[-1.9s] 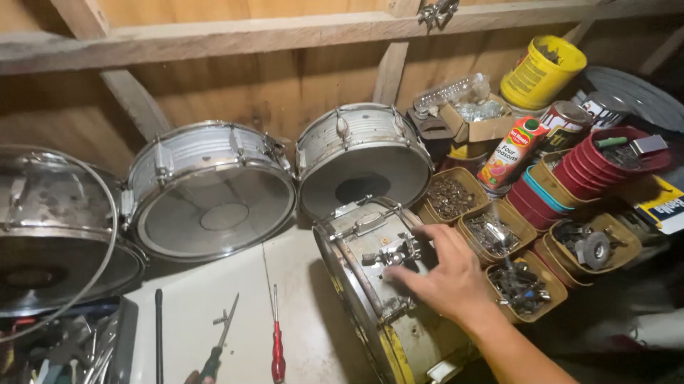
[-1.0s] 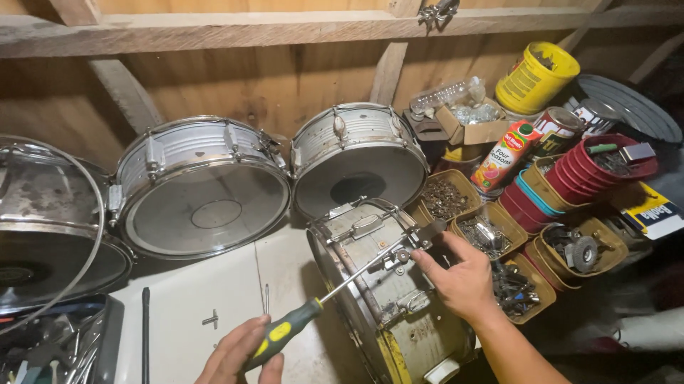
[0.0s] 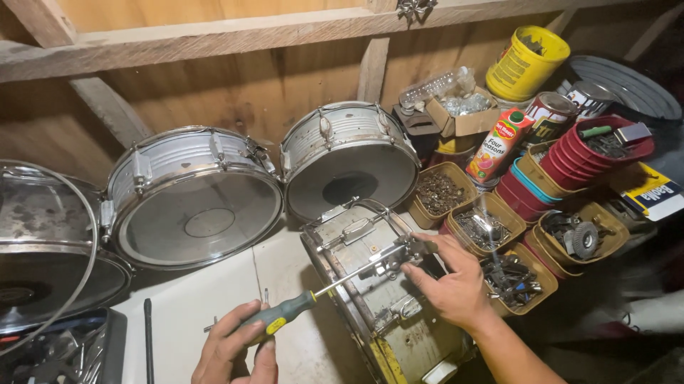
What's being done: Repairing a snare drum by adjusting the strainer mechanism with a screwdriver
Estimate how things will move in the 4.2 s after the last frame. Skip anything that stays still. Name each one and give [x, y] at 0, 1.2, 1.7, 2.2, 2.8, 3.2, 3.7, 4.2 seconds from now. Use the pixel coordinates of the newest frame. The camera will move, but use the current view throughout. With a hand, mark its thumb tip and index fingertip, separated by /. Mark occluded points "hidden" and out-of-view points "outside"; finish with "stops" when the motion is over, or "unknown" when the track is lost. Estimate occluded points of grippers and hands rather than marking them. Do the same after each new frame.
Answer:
worn white snare drum with yellow-stained rim: [387, 293] [388, 296] [390, 296] [390, 295] [390, 296] [390, 297] [391, 301] [394, 308]
left hand: [271, 335]/[264, 322] [266, 336]/[257, 315] [270, 341]/[257, 314] [260, 331]/[252, 312] [238, 306]/[262, 304] [261, 321]/[266, 305] [261, 325]/[253, 312] [239, 310]/[261, 316]

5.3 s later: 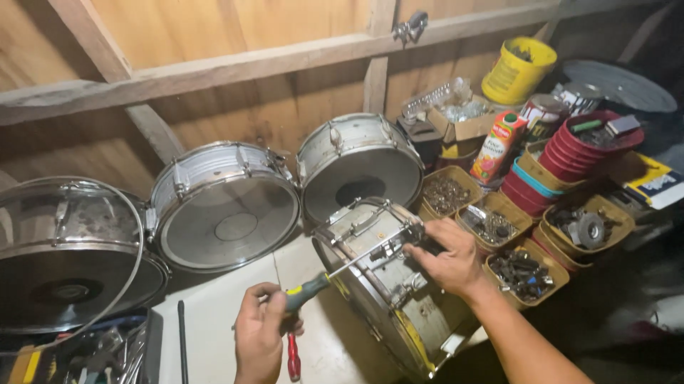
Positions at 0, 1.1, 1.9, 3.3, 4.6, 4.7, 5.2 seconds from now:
green and yellow screwdriver: [329, 276] [298, 267] [437, 282] [349, 254] [283, 295] [302, 287] [331, 272]
worn white snare drum with yellow-stained rim: [397, 286] [396, 285] [406, 276] [413, 262] [394, 267] [395, 267] [399, 270]
left hand: [278, 294]/[280, 293] [311, 327]/[303, 281] [409, 282]/[416, 265] [355, 247]/[357, 231] [291, 306]/[284, 286] [304, 301]/[291, 280] [325, 284]/[324, 271]
right hand: [404, 247]/[415, 240] [407, 241]/[420, 211] [398, 231]/[399, 208] [392, 223]/[380, 205] [401, 235]/[402, 209] [400, 233]/[404, 206] [403, 235]/[408, 209]

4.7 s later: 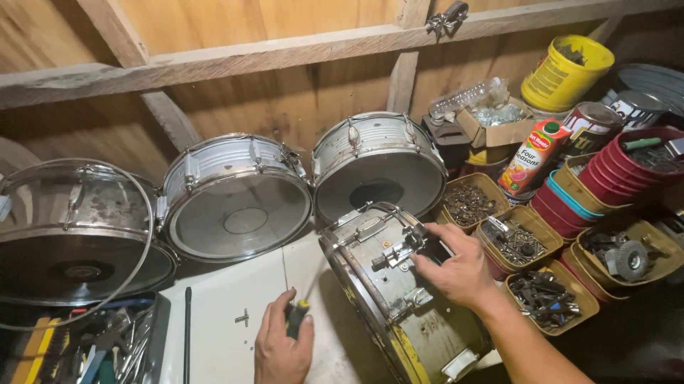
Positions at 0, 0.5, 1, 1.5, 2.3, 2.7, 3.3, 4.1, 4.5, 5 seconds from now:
green and yellow screwdriver: [305, 301] [335, 295] [333, 288] [332, 291] [327, 283] [325, 279] [326, 285] [328, 287] [272, 279] [247, 341]
left hand: [305, 317]/[294, 292] [326, 307]/[327, 294] [323, 299]/[320, 300] [311, 319]/[308, 306] [288, 311]/[284, 296] [285, 308]/[279, 296] [279, 303]/[289, 301] [285, 314]/[288, 300] [227, 315]/[249, 307] [276, 343]/[269, 354]

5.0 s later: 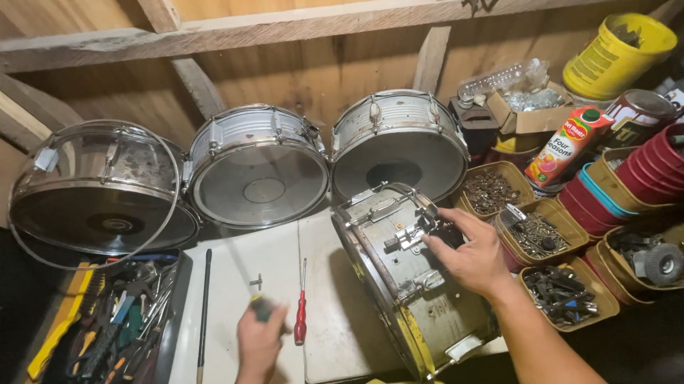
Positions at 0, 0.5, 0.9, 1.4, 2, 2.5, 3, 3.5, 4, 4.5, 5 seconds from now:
green and yellow screwdriver: [258, 300] [346, 267] [363, 276] [376, 277] [374, 276] [355, 270] [241, 303] [238, 328] [296, 290] [346, 287] [346, 282]
left hand: [285, 304]/[277, 313] [328, 301]/[324, 286] [341, 302]/[346, 285] [356, 293]/[360, 282] [355, 301]/[358, 283] [337, 298]/[340, 278] [233, 329]/[225, 310] [230, 349]/[230, 333] [279, 319]/[273, 303] [330, 309]/[325, 299] [328, 304]/[325, 293]
right hand: [428, 238]/[438, 212] [432, 239]/[434, 215] [435, 239]/[433, 213] [436, 240]/[433, 214] [435, 238]/[432, 214] [433, 238]/[429, 212] [425, 238]/[430, 212] [427, 239]/[435, 212] [429, 237]/[432, 215] [447, 243]/[441, 237] [447, 238]/[441, 234]

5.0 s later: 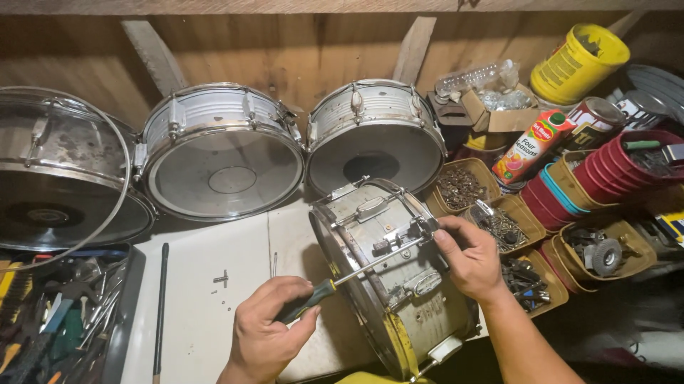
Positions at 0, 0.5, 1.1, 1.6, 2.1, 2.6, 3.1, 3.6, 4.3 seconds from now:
green and yellow screwdriver: [337, 283] [335, 277] [336, 276] [334, 263] [340, 255] [336, 252] [339, 253] [341, 251] [334, 262]
left hand: [316, 306]/[314, 295] [315, 296]/[309, 292] [297, 295]/[294, 271] [271, 270]/[269, 257] [273, 254]/[266, 242] [276, 261]/[263, 237] [282, 263]/[269, 237] [279, 260]/[267, 239] [266, 287]/[265, 256]
right hand: [438, 234]/[431, 230] [435, 232]/[429, 226] [443, 235]/[428, 232] [446, 236]/[424, 240] [452, 250]/[437, 239] [453, 247]/[428, 240] [452, 243]/[424, 247] [439, 260]/[437, 253] [420, 259]/[438, 242]

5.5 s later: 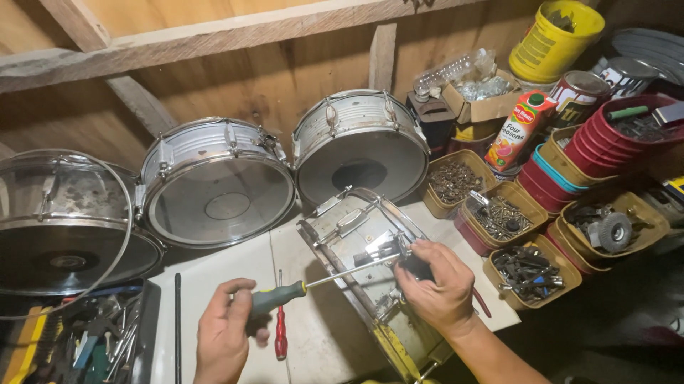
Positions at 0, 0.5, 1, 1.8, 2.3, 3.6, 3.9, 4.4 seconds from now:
left hand: [244, 290]/[255, 288] [246, 286]/[258, 285] [248, 288]/[261, 288] [263, 307]/[264, 291] [265, 309]/[264, 291] [258, 314]/[268, 300] [253, 305]/[260, 294] [253, 297]/[264, 296]
right hand: [398, 263]/[409, 249] [398, 260]/[409, 248] [397, 261]/[409, 248] [410, 255]/[399, 231] [408, 249]/[399, 236] [414, 255]/[407, 249] stops

